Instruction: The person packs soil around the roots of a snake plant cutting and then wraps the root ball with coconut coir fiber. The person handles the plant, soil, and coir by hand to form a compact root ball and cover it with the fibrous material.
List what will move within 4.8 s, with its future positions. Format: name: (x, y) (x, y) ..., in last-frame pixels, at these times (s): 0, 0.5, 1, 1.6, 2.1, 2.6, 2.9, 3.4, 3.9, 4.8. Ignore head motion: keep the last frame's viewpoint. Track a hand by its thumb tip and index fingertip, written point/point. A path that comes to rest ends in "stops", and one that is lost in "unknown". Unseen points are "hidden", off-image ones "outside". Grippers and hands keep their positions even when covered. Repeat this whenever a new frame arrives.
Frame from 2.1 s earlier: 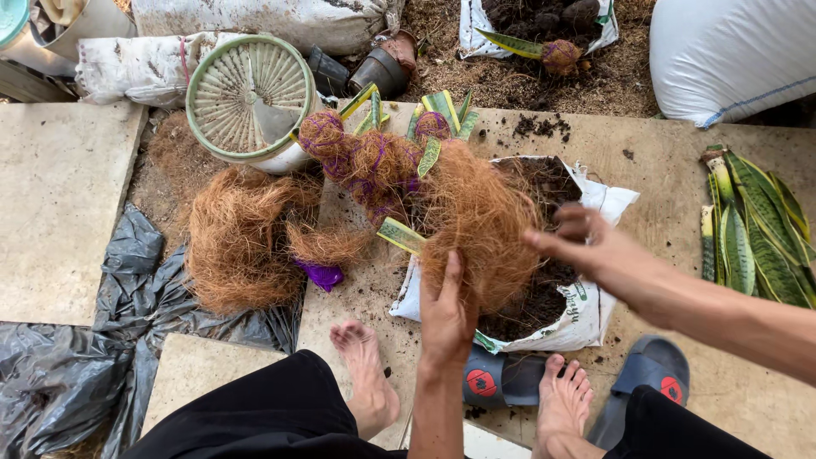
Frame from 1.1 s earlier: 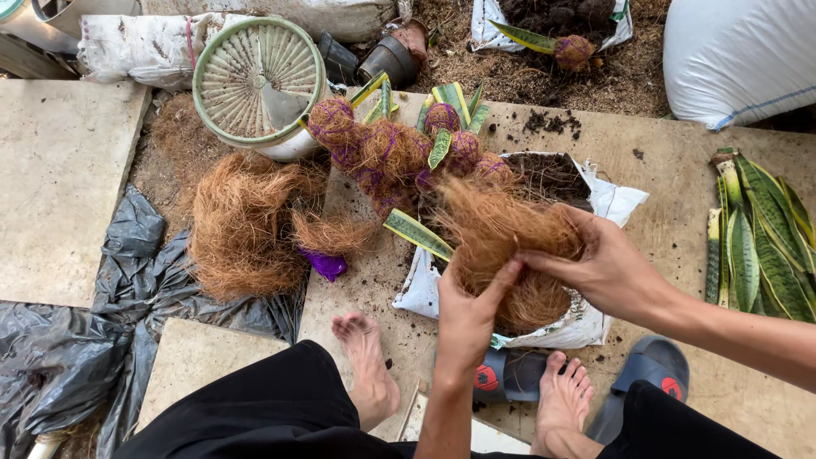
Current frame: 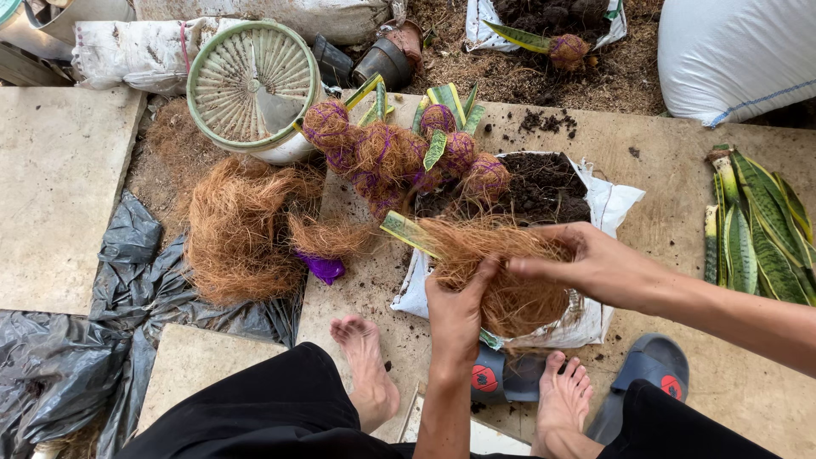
handful of brown coconut coir: (500, 270) (506, 265) (506, 280) (503, 270) (504, 251) (497, 259) (490, 259) (482, 241) (469, 237) (478, 258)
left hand: (493, 262)/(479, 246) (490, 269)/(485, 246) (492, 265)/(488, 248) (476, 251)/(485, 248) (464, 250)/(454, 229) (469, 255)/(460, 237) (474, 256)/(459, 235) (437, 246)/(434, 225) (453, 262)/(433, 230) (449, 244)/(440, 227)
right hand: (519, 267)/(517, 253) (531, 257)/(525, 234) (512, 261)/(510, 251) (512, 264)/(523, 245) (530, 224)/(533, 196) (508, 239)/(499, 225) (502, 230)/(492, 229) (499, 205)/(488, 201) (509, 199)/(519, 157) (507, 224)/(514, 191)

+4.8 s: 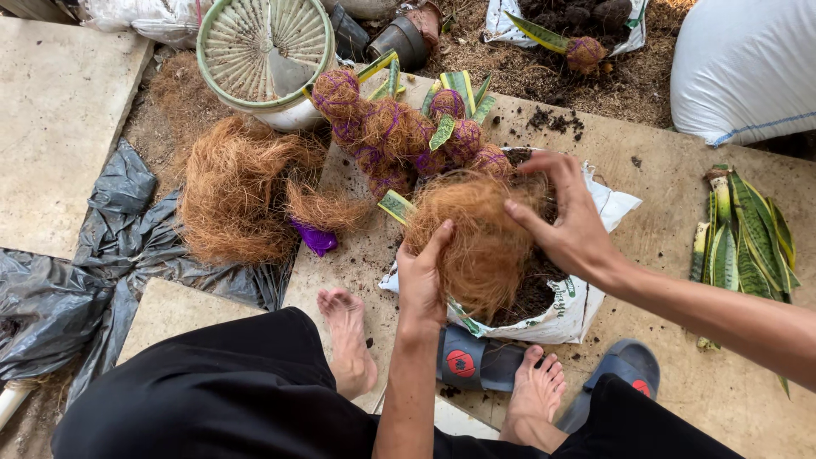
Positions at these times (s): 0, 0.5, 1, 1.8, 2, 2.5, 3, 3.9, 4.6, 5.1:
handful of brown coconut coir: (474, 242) (487, 245) (466, 242) (465, 245) (439, 256) (424, 255) (430, 262) (425, 257) (474, 264) (472, 286)
snake plant cutting with soil root ball: (396, 207) (396, 207) (396, 207) (396, 207) (396, 207) (396, 207) (396, 207) (490, 218) (505, 181) (480, 214)
left hand: (448, 224)/(441, 208) (436, 215)/(447, 206) (422, 228)/(458, 208) (436, 250)/(456, 225) (418, 253)/(439, 229) (406, 258)/(428, 236) (410, 255)/(434, 233) (411, 253)/(439, 234) (434, 251)/(465, 233) (454, 247)/(460, 215)
right hand: (507, 210)/(518, 179) (521, 189)/(500, 191) (493, 207)/(502, 176) (478, 271)/(458, 220) (498, 252)/(484, 211) (498, 223)/(496, 208) (498, 290)/(490, 250) (517, 270)/(518, 235) (513, 235)/(512, 196) (470, 265)/(482, 222)

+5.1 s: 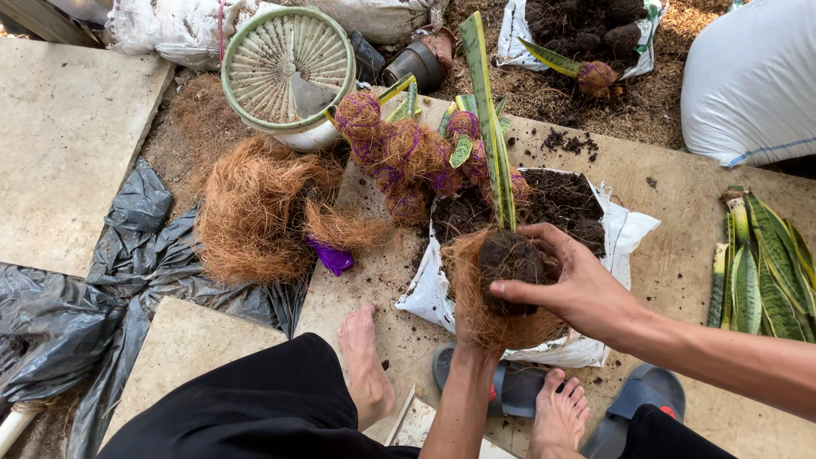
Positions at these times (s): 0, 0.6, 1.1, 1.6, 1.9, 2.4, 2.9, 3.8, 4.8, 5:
handful of brown coconut coir: (495, 306) (496, 309) (516, 298) (513, 291) (508, 272) (521, 276) (503, 270) (489, 271) (487, 253) (490, 250)
snake plant cutting with soil root ball: (507, 236) (496, 240) (467, 242) (467, 243) (465, 239) (467, 234) (473, 226) (447, 234) (437, 230) (451, 230)
left hand: (477, 267)/(481, 234) (459, 263)/(476, 229) (438, 264)/(449, 231) (447, 272)/(454, 230) (448, 273)/(455, 228) (475, 272)/(459, 216) (509, 268)/(467, 226) (451, 276)/(462, 239) (467, 262)/(442, 220) (476, 273)/(483, 262)
right hand: (499, 288)/(506, 242) (483, 281)/(509, 240) (550, 228)/(567, 192) (540, 239)/(525, 261) (543, 253)/(532, 238) (547, 245)/(543, 225) (520, 267)/(496, 243) (524, 278)/(510, 271) (539, 261)/(526, 256) (514, 301)/(501, 281)

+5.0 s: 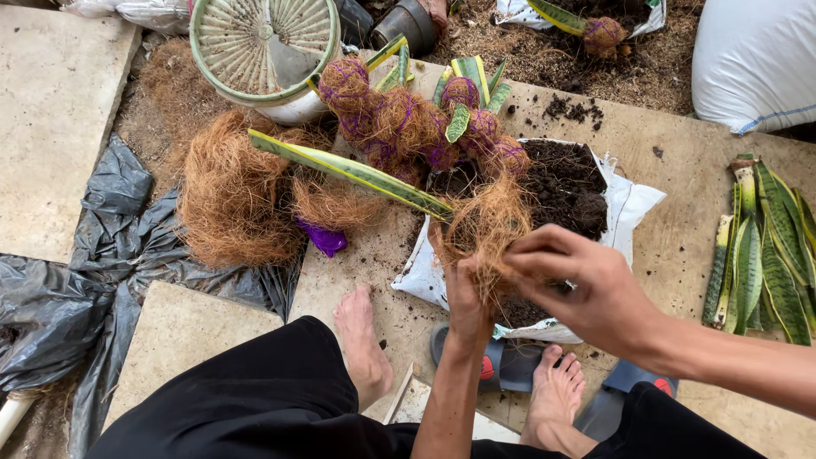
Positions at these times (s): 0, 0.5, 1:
left hand: (476, 259)/(483, 247) (471, 247)/(450, 217) (435, 245)/(466, 218)
right hand: (518, 292)/(504, 271) (530, 328)/(498, 294) (534, 302)/(522, 237)

